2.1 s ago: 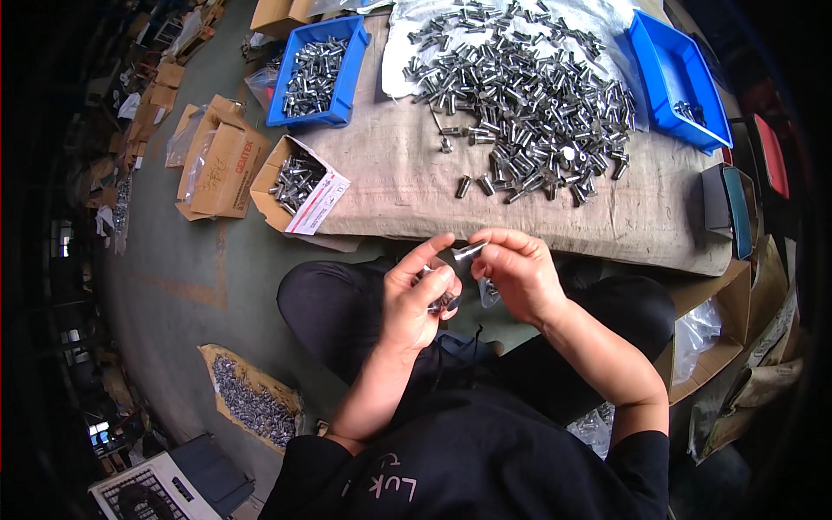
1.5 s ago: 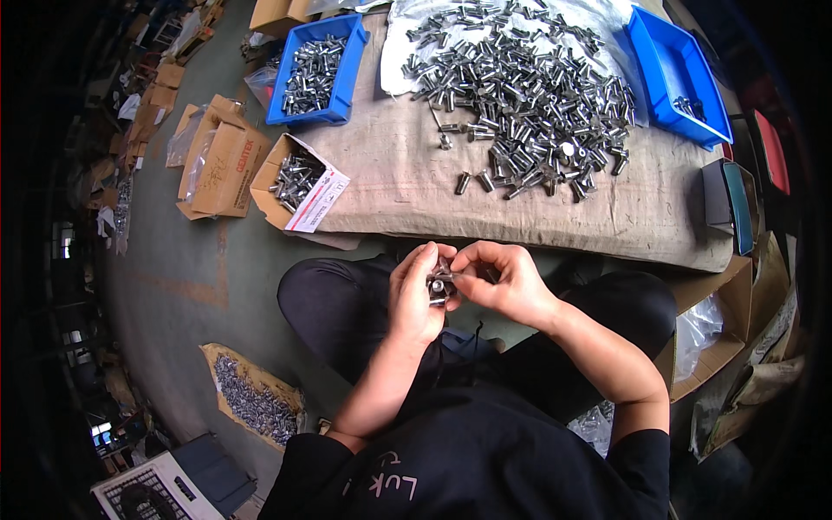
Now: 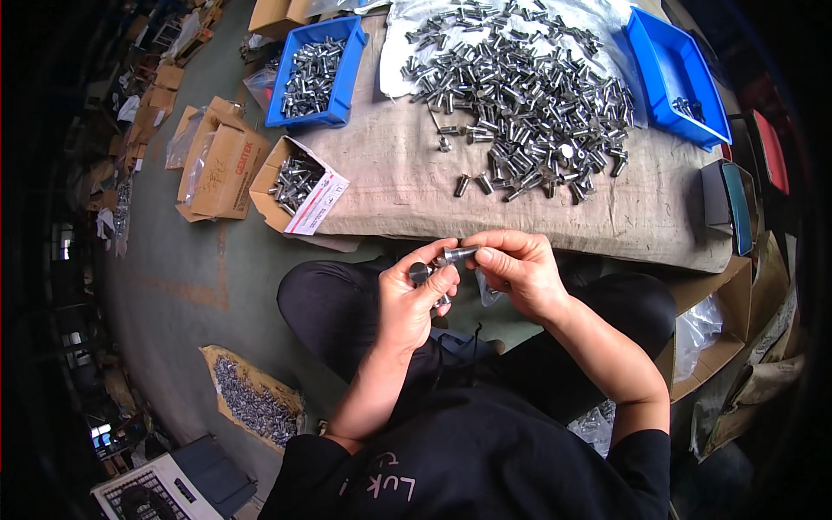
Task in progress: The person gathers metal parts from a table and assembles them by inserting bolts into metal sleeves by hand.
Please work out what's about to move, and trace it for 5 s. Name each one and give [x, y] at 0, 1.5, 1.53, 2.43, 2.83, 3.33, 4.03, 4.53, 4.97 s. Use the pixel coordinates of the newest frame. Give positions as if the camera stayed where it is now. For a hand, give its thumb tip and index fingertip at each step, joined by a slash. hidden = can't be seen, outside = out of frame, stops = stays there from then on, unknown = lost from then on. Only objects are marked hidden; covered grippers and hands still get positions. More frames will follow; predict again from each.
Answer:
handful of steel flanged pins: [437, 274] [441, 279] [441, 280] [443, 274] [443, 284] [458, 297] [454, 256] [454, 260] [436, 276]
left hand: [452, 266]/[451, 243] [432, 249]/[441, 237] [431, 249]/[439, 237] [450, 262]/[448, 241] [428, 250]/[444, 230] [435, 250]/[458, 230] [439, 257]/[441, 240] [446, 262]/[451, 250] [424, 248]/[437, 232]
right hand: [480, 251]/[468, 243] [464, 271]/[464, 256] [466, 269]/[465, 253] [475, 256]/[468, 241] [485, 244]/[475, 239] [465, 261]/[453, 264] [473, 256]/[465, 245] [478, 255]/[468, 243] [465, 264]/[469, 279]

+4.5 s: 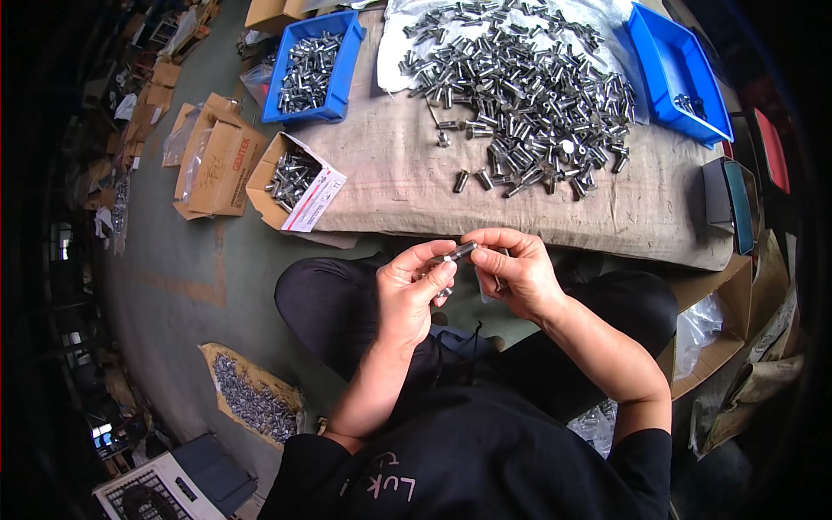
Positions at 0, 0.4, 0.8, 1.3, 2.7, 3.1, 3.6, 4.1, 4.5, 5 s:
handful of steel flanged pins: [454, 257] [436, 274] [440, 273] [458, 260] [483, 280] [474, 252] [470, 256] [470, 256] [470, 257] [489, 284]
left hand: [445, 260]/[451, 247] [423, 246]/[436, 229] [422, 249]/[435, 231] [425, 250]/[446, 256] [443, 286]/[448, 229] [439, 280]/[450, 240] [449, 265]/[445, 243] [448, 260]/[453, 245] [447, 265]/[450, 255] [423, 251]/[438, 232]
right hand: [478, 253]/[468, 240] [465, 262]/[469, 276] [458, 266]/[456, 271] [469, 267]/[471, 254] [472, 254]/[470, 265] [476, 257]/[468, 248] [472, 260]/[463, 247] [472, 263]/[463, 247] [472, 263]/[463, 247] [474, 255]/[471, 264]

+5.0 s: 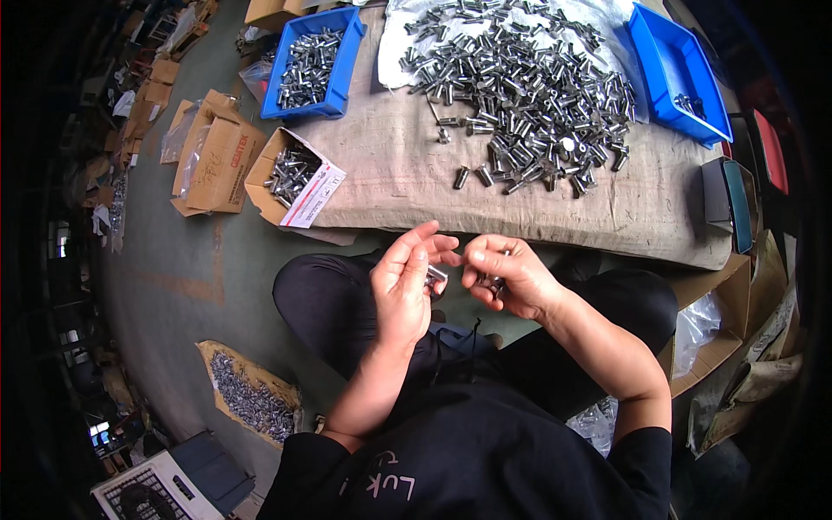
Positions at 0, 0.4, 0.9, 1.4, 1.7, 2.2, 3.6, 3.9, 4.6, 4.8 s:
handful of steel flanged pins: [489, 279] [482, 275] [492, 256] [495, 256] [494, 256] [490, 272] [490, 271] [487, 256] stops
left hand: [423, 247]/[438, 227] [436, 249]/[440, 221] [448, 256]/[450, 241] [446, 256]/[446, 238] [450, 259]/[449, 241] [459, 267]/[454, 249] [455, 263]/[436, 219] [449, 260]/[448, 241] [451, 255]/[447, 238] [448, 252]/[443, 239]
right hand: [474, 251]/[471, 260] [461, 273]/[450, 270] [476, 259]/[469, 246] stops

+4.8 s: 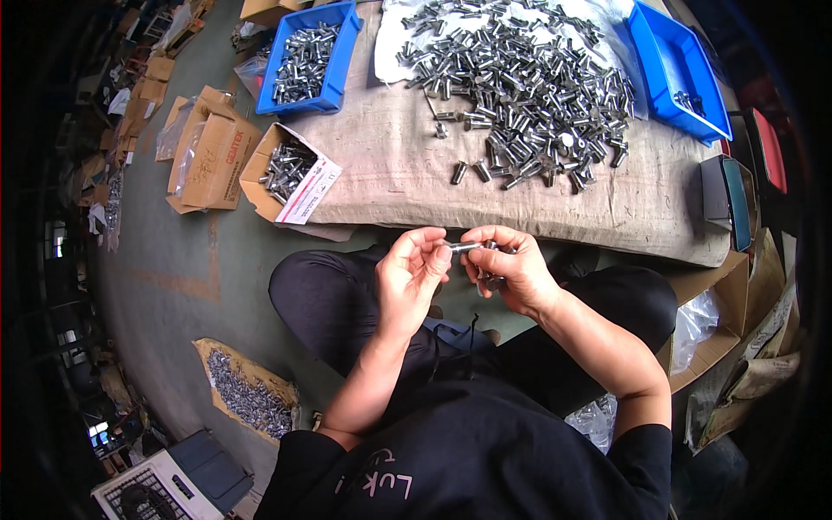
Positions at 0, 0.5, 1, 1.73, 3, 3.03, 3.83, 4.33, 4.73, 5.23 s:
handful of steel flanged pins: [487, 251] [487, 251] [488, 252] [489, 253] [506, 270] [502, 269] hidden hidden hidden hidden
left hand: [446, 248]/[441, 235] [450, 255]/[444, 237] [448, 254]/[444, 240] [456, 262]/[453, 248] [489, 253]/[491, 246] [489, 254]/[491, 248] [555, 195]/[560, 135] [578, 145]/[575, 108] [572, 140]/[570, 111] [561, 140]/[560, 116]

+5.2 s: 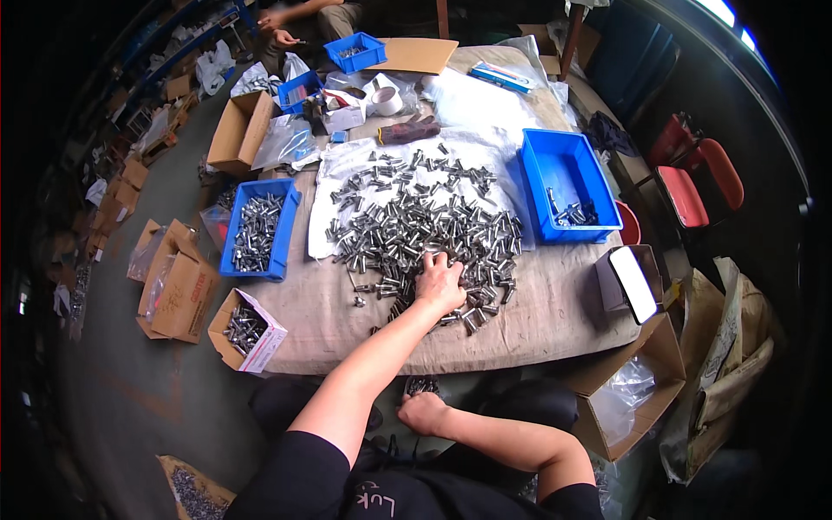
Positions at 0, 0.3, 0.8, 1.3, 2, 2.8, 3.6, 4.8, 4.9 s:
handful of steel flanged pins: [442, 264] [442, 258] [435, 259] [407, 269] [378, 366] [352, 419] [365, 423] [369, 423] [361, 428]
left hand: [460, 289]/[458, 268] [458, 286]/[455, 263] [444, 275]/[445, 261] [408, 258]/[410, 249] [382, 352]/[388, 344] [356, 413]/[356, 400] [359, 420]/[362, 404] [381, 422]/[344, 379] [384, 421]/[344, 376]
right hand: [410, 415]/[411, 412] [410, 413]/[411, 410] [409, 413]/[411, 411] [411, 396]/[408, 393] [390, 369]/[389, 347] [371, 427]/[364, 408] [370, 432]/[367, 406] [377, 413]/[375, 412] [391, 393]/[386, 395]

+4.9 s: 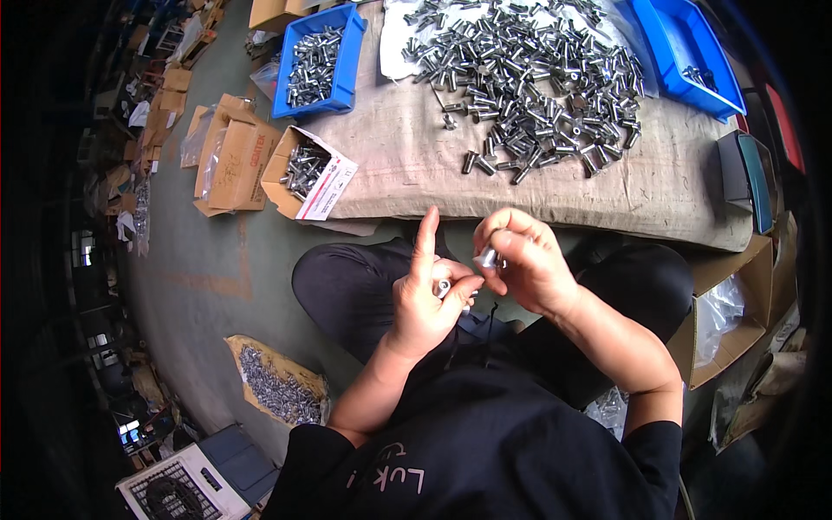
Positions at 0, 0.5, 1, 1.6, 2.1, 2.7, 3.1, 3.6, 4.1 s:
handful of steel flanged pins: [449, 285] [459, 286] [442, 280] [457, 293] [489, 249] [465, 282] [501, 251] [476, 243] [446, 256]
left hand: [478, 277]/[430, 208] [476, 274]/[472, 241] [427, 248]/[449, 245] [440, 248]/[465, 250] [465, 280]/[470, 263] [465, 288]/[461, 254] [426, 267]/[450, 254] [436, 239]/[469, 240] [440, 232]/[469, 233]
right hand: [496, 234]/[488, 237] [468, 268]/[472, 267] [470, 261]/[473, 254] [458, 295]/[451, 283] [470, 263]/[471, 262] [465, 291]/[454, 275] [500, 215]/[491, 227] [463, 252]/[472, 243] [446, 290]/[449, 272]

